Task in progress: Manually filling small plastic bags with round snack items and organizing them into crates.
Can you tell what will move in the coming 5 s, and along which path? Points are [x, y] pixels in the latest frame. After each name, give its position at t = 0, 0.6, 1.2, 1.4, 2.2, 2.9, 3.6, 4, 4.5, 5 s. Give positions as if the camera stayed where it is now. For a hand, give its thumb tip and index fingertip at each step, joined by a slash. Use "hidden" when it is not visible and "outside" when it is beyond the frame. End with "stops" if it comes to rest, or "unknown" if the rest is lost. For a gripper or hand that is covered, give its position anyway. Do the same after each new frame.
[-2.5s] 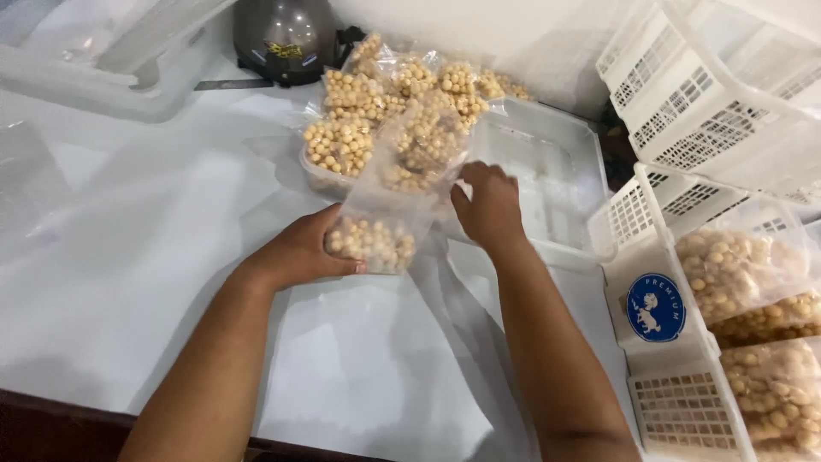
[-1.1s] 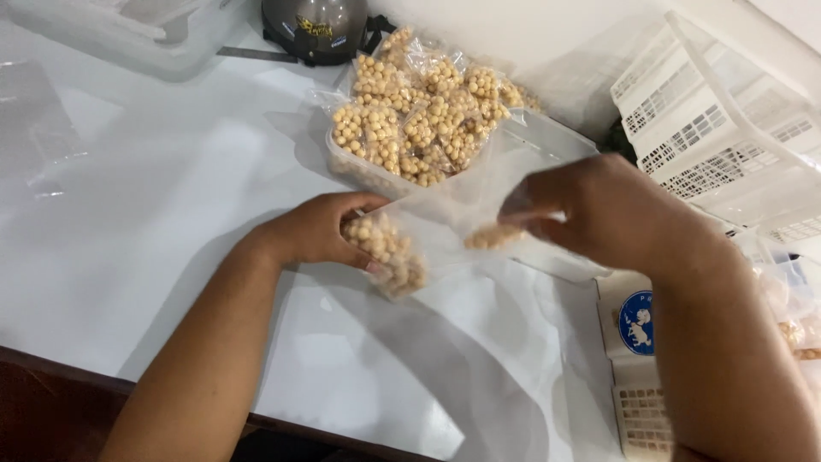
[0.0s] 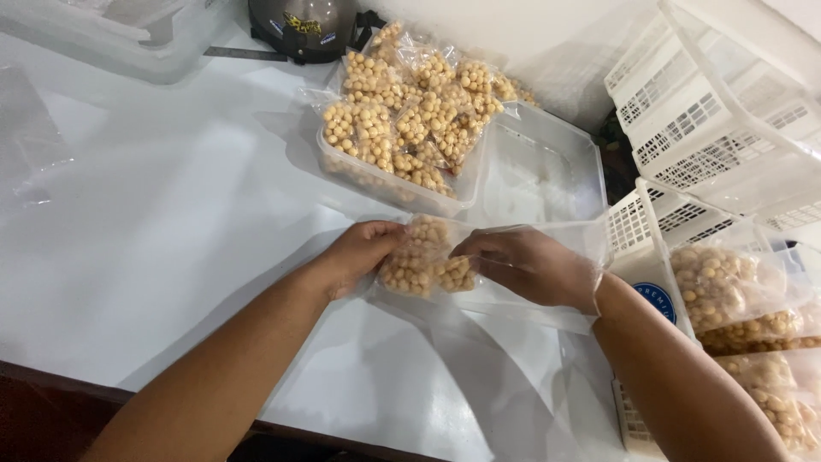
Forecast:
large clear plastic bag of snack packets: [468, 261] [475, 252] [441, 207] [378, 141] [368, 129] [392, 153] [429, 205] [405, 170] [363, 125] [365, 127]
small packet of round snacks: [455, 273] [445, 282] [422, 242] [370, 188] [364, 175] [377, 191] hidden hidden hidden hidden
small packet of round snacks: hidden hidden hidden hidden hidden [549, 160] [401, 222] [386, 183] hidden hidden
left hand: [417, 231]/[415, 231] [418, 222]/[427, 209] [359, 180]/[395, 176] [292, 143]/[331, 129] [277, 127]/[314, 112] [306, 143]/[342, 130] [356, 180]/[375, 157] [317, 147]/[342, 127] [263, 126]/[294, 107] [270, 128]/[302, 110]
right hand: [476, 258]/[459, 263] [478, 281]/[444, 272] [501, 261]/[449, 228] [631, 138]/[602, 154] [439, 176]/[442, 150] [569, 177]/[578, 148] [439, 241]/[424, 221] [459, 199]/[413, 167] [511, 98]/[507, 96] [503, 107]/[501, 97]

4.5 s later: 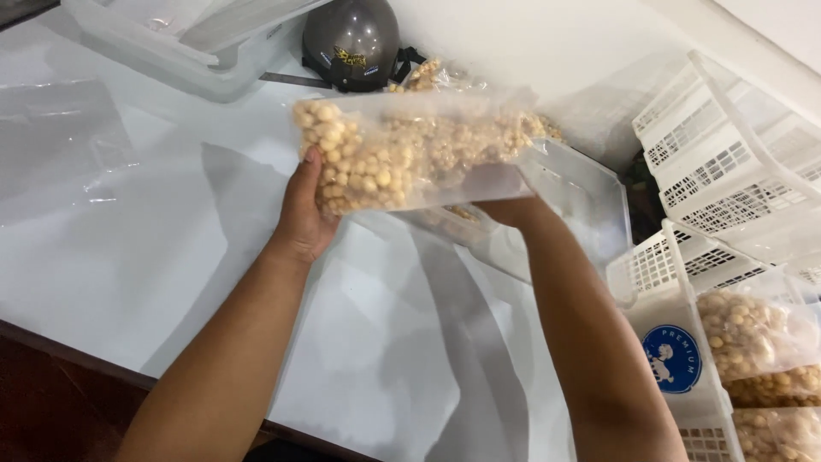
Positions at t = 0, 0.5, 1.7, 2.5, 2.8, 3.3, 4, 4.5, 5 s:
large clear plastic bag of snack packets: [400, 151] [402, 153] [451, 210] [462, 230] [461, 228] [464, 235] [438, 194] [376, 125] [389, 142]
small packet of round snacks: hidden hidden [453, 208] [443, 244] [439, 242] hidden hidden hidden hidden
left hand: [312, 147]/[339, 132] [318, 150]/[346, 135] [378, 184]/[394, 161] [396, 197]/[414, 185] [392, 192]/[411, 181] [417, 225]/[419, 189] [376, 182]/[382, 171] [301, 141]/[326, 137] [310, 147]/[338, 139]
right hand: [542, 135]/[539, 133] [534, 143]/[532, 133] [481, 213]/[468, 194] [459, 263]/[440, 220] [466, 275]/[437, 212] [446, 268]/[422, 218] [497, 217]/[456, 202] [469, 176]/[456, 172] [429, 201]/[429, 182]

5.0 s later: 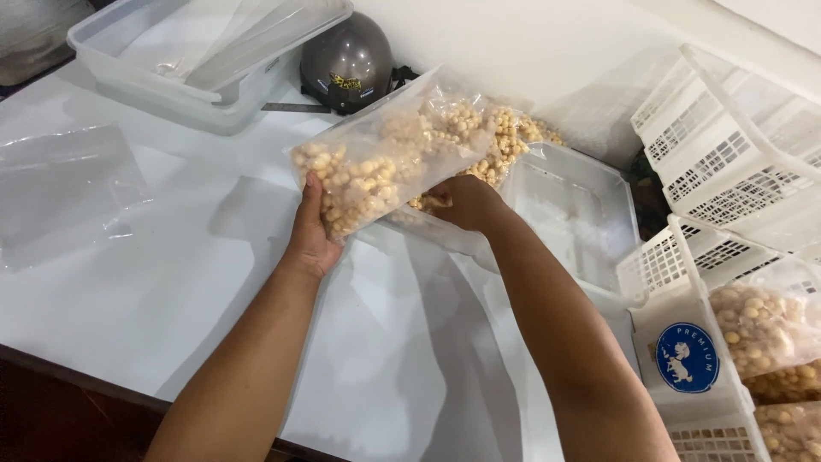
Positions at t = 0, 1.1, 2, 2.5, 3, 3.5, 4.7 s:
large clear plastic bag of snack packets: [385, 160] [441, 213] [408, 177] [395, 166] [404, 173] [408, 173] [444, 220]
small packet of round snacks: [430, 200] [466, 208] [399, 179] hidden hidden hidden hidden
small packet of round snacks: hidden hidden hidden hidden hidden [458, 219] [475, 206]
left hand: [309, 171]/[337, 161] [369, 199]/[390, 190] [343, 179]/[358, 172] [327, 169]/[342, 162] [339, 174]/[349, 163] [341, 176]/[350, 166] [384, 199]/[395, 185]
right hand: [430, 213]/[429, 195] [499, 213]/[483, 205] [517, 178]/[473, 169] [431, 215]/[454, 205] [440, 180]/[442, 184] [476, 146]/[461, 150] [518, 202]/[547, 233]

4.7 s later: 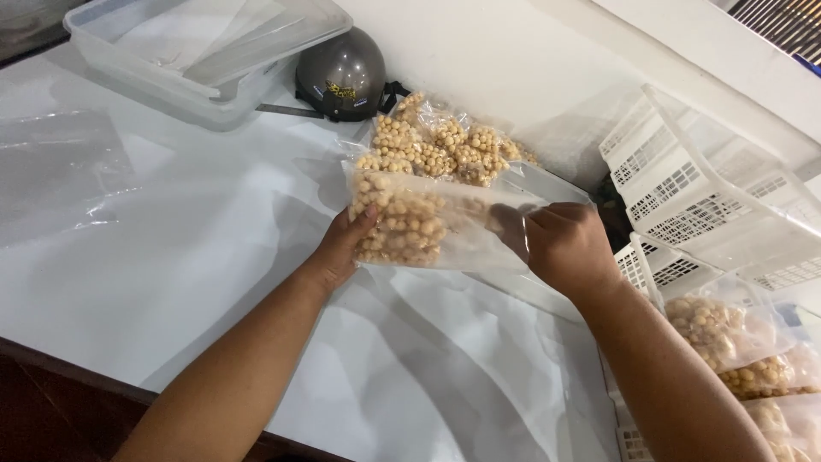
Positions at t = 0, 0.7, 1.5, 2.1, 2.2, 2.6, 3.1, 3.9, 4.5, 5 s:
large clear plastic bag of snack packets: [434, 225] [439, 231] [441, 236] [449, 249] [450, 250] [449, 247] [447, 247] [448, 244] [449, 238] [409, 194]
small packet of round snacks: [467, 210] [454, 207] [453, 215] [427, 220] [429, 219] [435, 216] hidden hidden hidden hidden
left hand: [379, 201]/[388, 190] [390, 210]/[393, 194] [391, 218]/[391, 193] [396, 227]/[399, 207] [397, 225]/[400, 207] [398, 224]/[404, 209] [402, 228]/[405, 208] [402, 225]/[409, 216] [395, 214]/[406, 210] [352, 186]/[364, 182]
right hand: [506, 208]/[531, 238] [496, 275]/[473, 193] [504, 285]/[474, 214] [462, 272]/[434, 213] [468, 272]/[442, 219] [472, 281]/[450, 216] [454, 271]/[431, 223] [442, 270]/[424, 220] [442, 258]/[417, 204] [526, 162]/[524, 176]

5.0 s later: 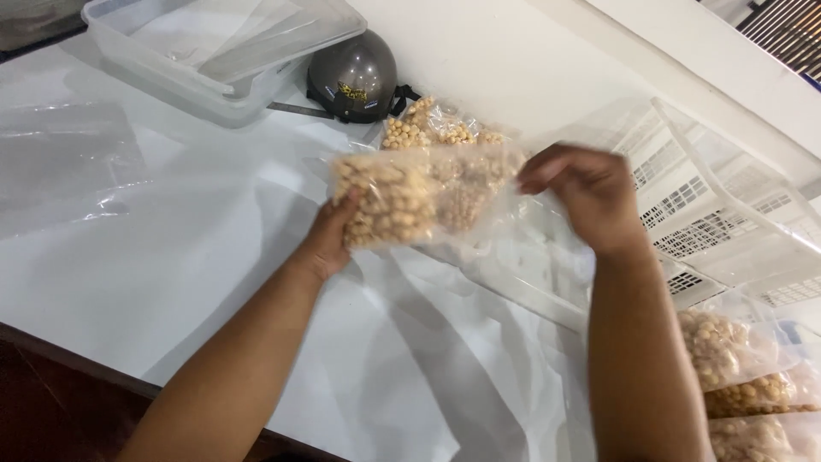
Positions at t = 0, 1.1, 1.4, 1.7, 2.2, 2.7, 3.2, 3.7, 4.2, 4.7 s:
large clear plastic bag of snack packets: [417, 196] [401, 176] [409, 184] [426, 202] [442, 219] [451, 228] [452, 259] [462, 303] [468, 308] [471, 312]
small packet of round snacks: hidden [514, 156] [555, 167] [493, 183] [455, 194] [437, 200] hidden hidden hidden hidden
left hand: [361, 186]/[372, 183] [340, 173]/[358, 167] [346, 177]/[364, 172] [362, 189]/[380, 186] [382, 200]/[396, 196] [388, 213]/[397, 206] [420, 275]/[400, 209] [453, 340]/[450, 281] [459, 342]/[456, 277] [460, 344]/[461, 274]
right hand: [537, 170]/[534, 183] [525, 169]/[536, 155] [567, 173]/[575, 170] [515, 182]/[512, 183] [485, 217]/[485, 209] [475, 241]/[447, 192] [488, 284]/[454, 245] [494, 301]/[452, 275] [495, 283]/[457, 271] [482, 298]/[441, 286]

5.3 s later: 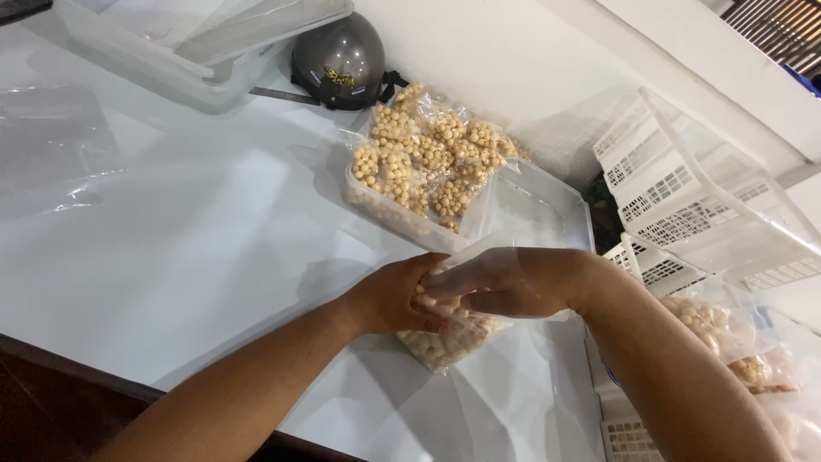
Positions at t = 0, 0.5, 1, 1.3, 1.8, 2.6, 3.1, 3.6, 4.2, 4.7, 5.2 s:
large clear plastic bag of snack packets: [459, 305] [462, 306] [454, 304] [459, 302] [459, 302] [458, 303] [466, 310] [459, 310] [473, 325] [484, 326] [494, 344]
left hand: [457, 334]/[448, 256] [456, 339]/[450, 256] [452, 329]/[448, 250] [459, 330]/[452, 255] [463, 335]/[458, 257] [450, 326]/[450, 254] [455, 326]/[454, 273] [455, 297]/[450, 293] [471, 330]/[470, 307] [465, 322]/[465, 300] [487, 345]/[474, 328]
right hand: [471, 296]/[426, 296] [470, 301]/[428, 292] [460, 316]/[425, 318] [470, 304]/[433, 300] [465, 290]/[429, 286] [460, 294]/[419, 285] [521, 346]/[586, 231] [485, 307]/[471, 285] [488, 333]/[488, 299] [496, 359]/[491, 288] [523, 354]/[485, 315]

